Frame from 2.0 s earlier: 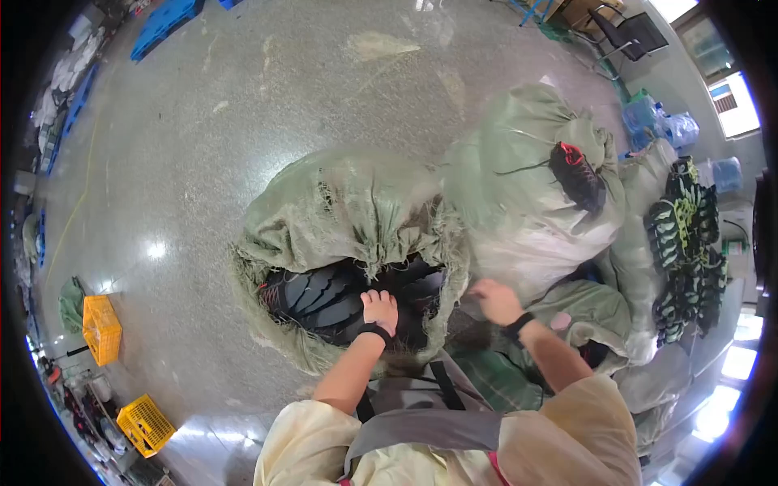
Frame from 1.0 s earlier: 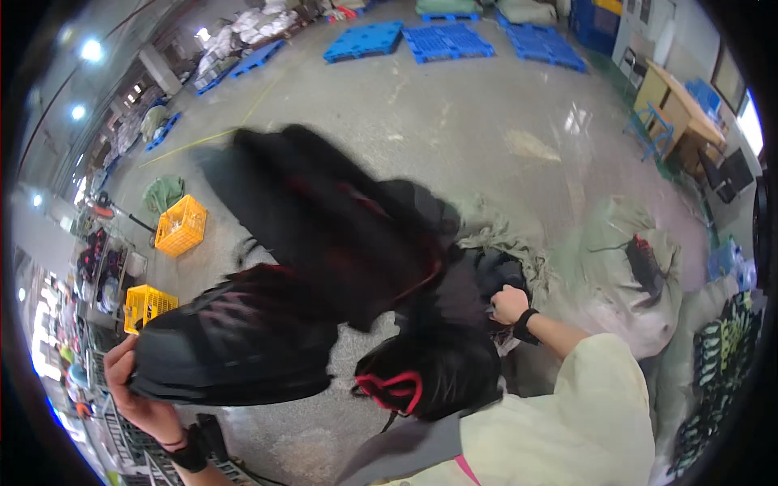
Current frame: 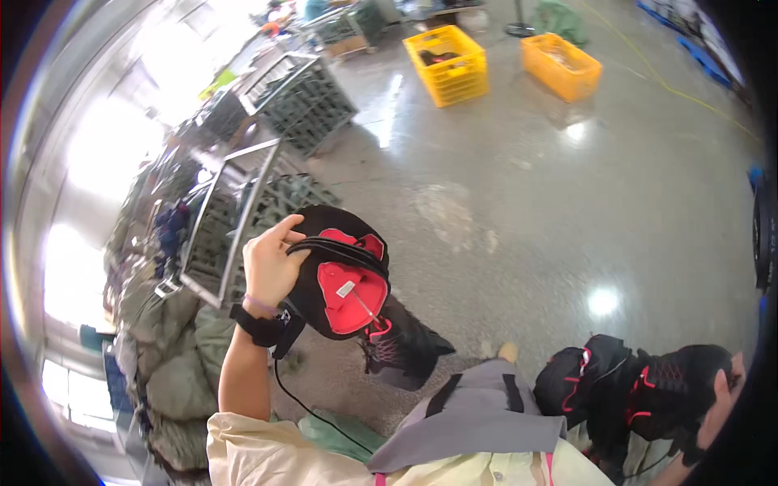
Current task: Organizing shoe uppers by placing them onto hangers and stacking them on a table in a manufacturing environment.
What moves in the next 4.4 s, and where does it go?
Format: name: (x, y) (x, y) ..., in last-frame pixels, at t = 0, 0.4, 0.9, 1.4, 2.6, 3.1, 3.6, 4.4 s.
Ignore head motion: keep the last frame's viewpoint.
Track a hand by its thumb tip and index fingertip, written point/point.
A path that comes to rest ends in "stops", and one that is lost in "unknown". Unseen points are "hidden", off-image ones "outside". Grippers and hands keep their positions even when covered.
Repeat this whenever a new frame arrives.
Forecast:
bundle of black and red shoe uppers: (362, 298) (349, 175) (359, 50) (348, 8) outside outside outside outside
bundle of black and red shoe uppers: (626, 389) (572, 159) (452, 35) (419, 0) (424, 29) hidden hidden hidden
left hand: (308, 249)/(305, 218) (287, 168)/(286, 156) (339, 56)/(341, 53) (327, 16)/(326, 16) outside outside outside outside
right hand: (728, 348)/(731, 331) (618, 134)/(629, 128) (485, 20)/(491, 13) outside (429, 26)/(435, 26) outside outside outside

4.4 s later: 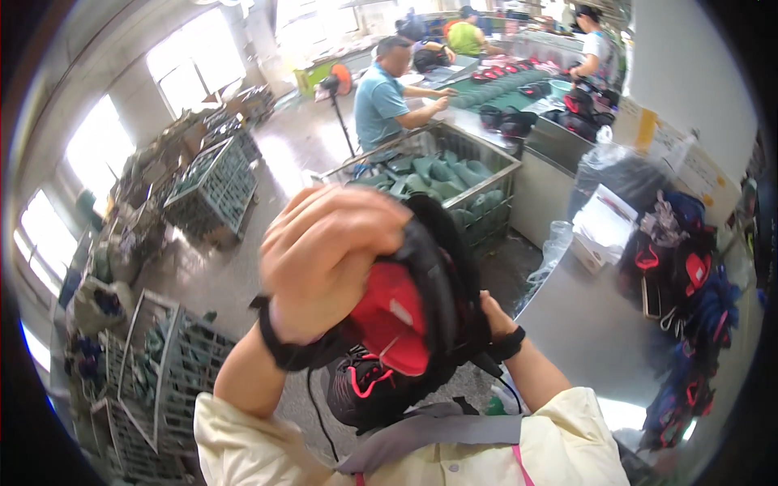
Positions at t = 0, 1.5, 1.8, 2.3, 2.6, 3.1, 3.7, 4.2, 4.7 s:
bundle of black and red shoe uppers: (407, 316) (622, 365) (610, 343) (611, 340) (584, 341) (570, 351) (569, 354) (576, 350) (587, 344)
left hand: (372, 227)/(378, 234) (605, 339)/(625, 295) (561, 312)/(576, 273) (615, 312)/(641, 297) (597, 338)/(610, 321) (586, 334)/(590, 327) (591, 334)/(593, 332) (590, 330)/(600, 325) (599, 340)/(604, 338)
right hand: (483, 292)/(446, 287) (708, 351)/(698, 343) (685, 301)/(682, 295) (578, 347)/(585, 334) (612, 351)/(633, 331) (589, 388)/(612, 365) (594, 368)/(615, 341) (601, 371)/(623, 342) (624, 333)/(618, 341)

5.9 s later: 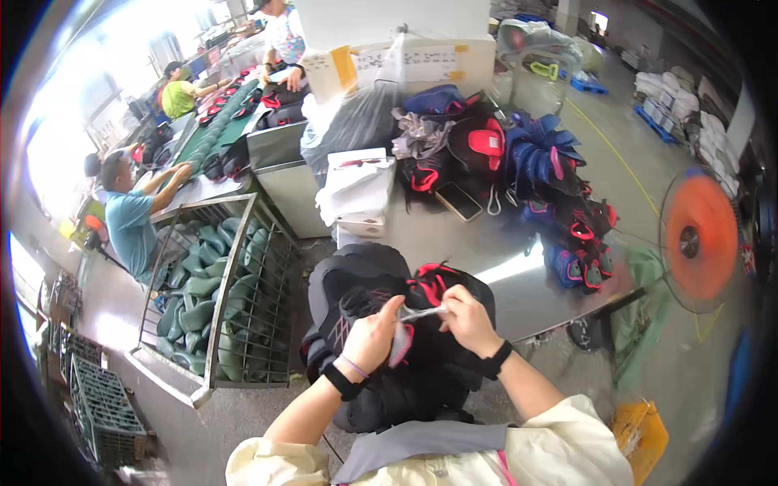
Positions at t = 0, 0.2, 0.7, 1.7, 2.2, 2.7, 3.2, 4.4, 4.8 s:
bundle of black and red shoe uppers: (395, 346) (373, 351) (238, 412) hidden (88, 422) (62, 383) (59, 324) (69, 236) (78, 209)
white tie string: (421, 313) (407, 312) (191, 320) (95, 391) (129, 442) (91, 394) (75, 346) hidden (89, 218)
left hand: (397, 327)/(402, 314) (368, 324)/(368, 322) (192, 352)/(197, 355) unknown
right hand: (440, 313)/(442, 312) (452, 306)/(449, 312) (452, 294)/(458, 327) (96, 389)/(115, 407) (128, 424)/(134, 427) (95, 395)/(99, 399) (76, 355)/(77, 355) (76, 260)/(76, 260) (88, 226)/(90, 225)

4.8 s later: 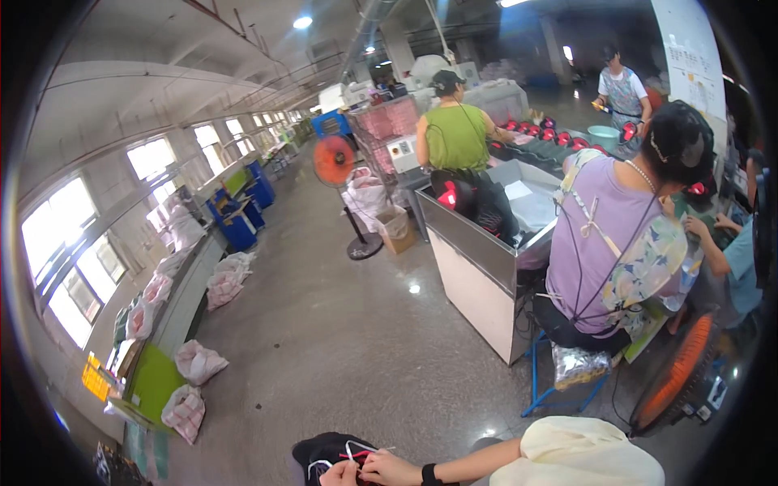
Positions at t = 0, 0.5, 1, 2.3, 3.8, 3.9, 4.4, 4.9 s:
bundle of black and red shoe uppers: (334, 457) (397, 233) (483, 126) (483, 155) hidden hidden hidden hidden
white tie string: (350, 452) hidden hidden (468, 384) hidden hidden hidden hidden
left hand: (352, 463)/(355, 463) (326, 204)/(335, 208) (447, 92)/(456, 96) (452, 309)/(451, 318) unknown
right hand: (365, 480)/(367, 474) (404, 193)/(394, 201) (540, 136)/(535, 147) outside unknown

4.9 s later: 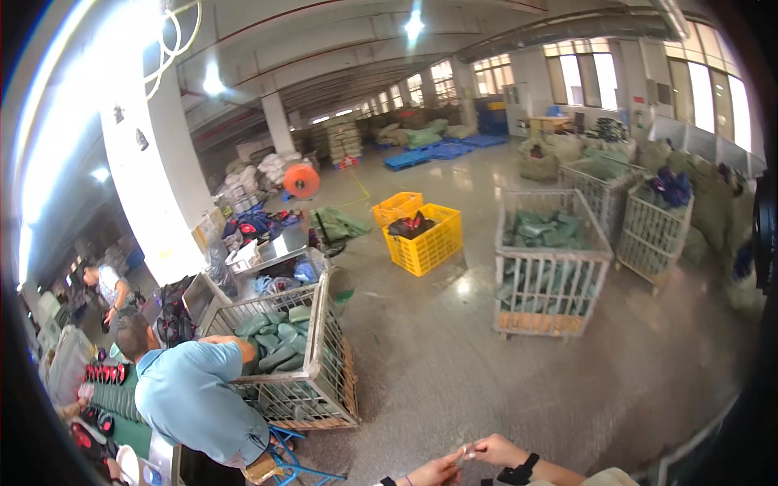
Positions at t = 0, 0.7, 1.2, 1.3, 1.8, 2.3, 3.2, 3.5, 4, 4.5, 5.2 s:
bundle of black and red shoe uppers: (412, 226) (412, 226) (412, 226) (412, 226) (412, 226) (412, 226) (397, 179) (372, 153) (330, 174) (297, 219) (298, 233)
white tie string: (469, 452) (431, 311) (404, 251) (394, 243) (370, 218) (366, 208) (363, 213) (355, 219) (333, 232) (313, 245) (297, 237)
left hand: (461, 465)/(470, 447) (427, 311)/(423, 318) (404, 241)/(406, 242) (397, 237)/(400, 238) (370, 216)/(371, 219) (365, 207)/(367, 209) (358, 212)/(360, 213) (353, 217)/(354, 218) (337, 229)/(331, 233) (310, 239)/(308, 248) (301, 235)/(295, 237)
right hand: (468, 454)/(471, 454) (430, 310)/(433, 315) (403, 255)/(405, 255) (397, 253)/(398, 253) (454, 245)/(457, 247) (436, 225)/(445, 221) (409, 165)/(408, 164) (375, 131)/(376, 135) (341, 129)/(339, 133) (295, 168)/(296, 170) (290, 206)/(285, 208)

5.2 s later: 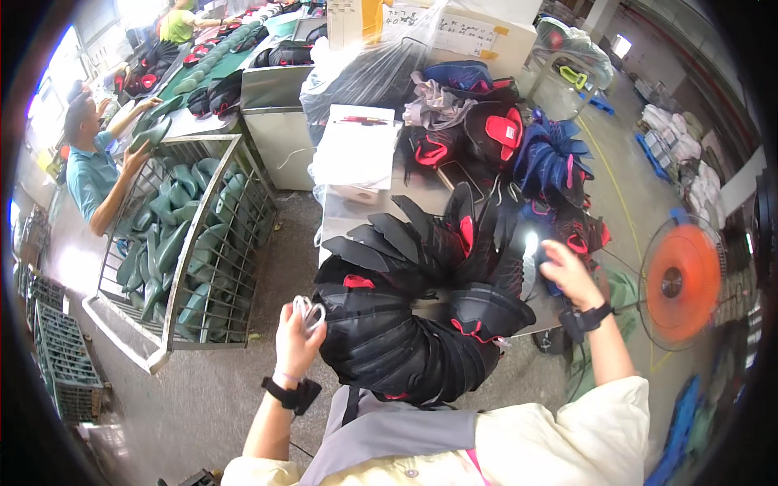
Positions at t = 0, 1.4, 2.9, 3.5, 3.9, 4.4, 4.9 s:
bundle of black and red shoe uppers: (419, 304) (446, 293) (429, 296) (424, 290) (421, 291) (424, 290) (436, 287)
white tie string: (309, 316) (432, 367) (416, 328) (436, 299) (446, 349) (464, 337) (452, 338)
white tie string: hidden (479, 335) (438, 345) (470, 334) (476, 341) (499, 319) (526, 328)
left hand: (328, 328)/(316, 306) (428, 380)/(444, 351) (425, 353)/(438, 344) (433, 310)/(453, 304) (463, 349)/(484, 322) (471, 328)/(474, 320) (465, 327)/(460, 329)
right hand: (548, 264)/(547, 242) (510, 305)/(514, 275) (452, 348)/(457, 338) (497, 329)/(493, 344) (499, 338)/(496, 351) (545, 313)/(538, 330) (601, 323)/(582, 329)

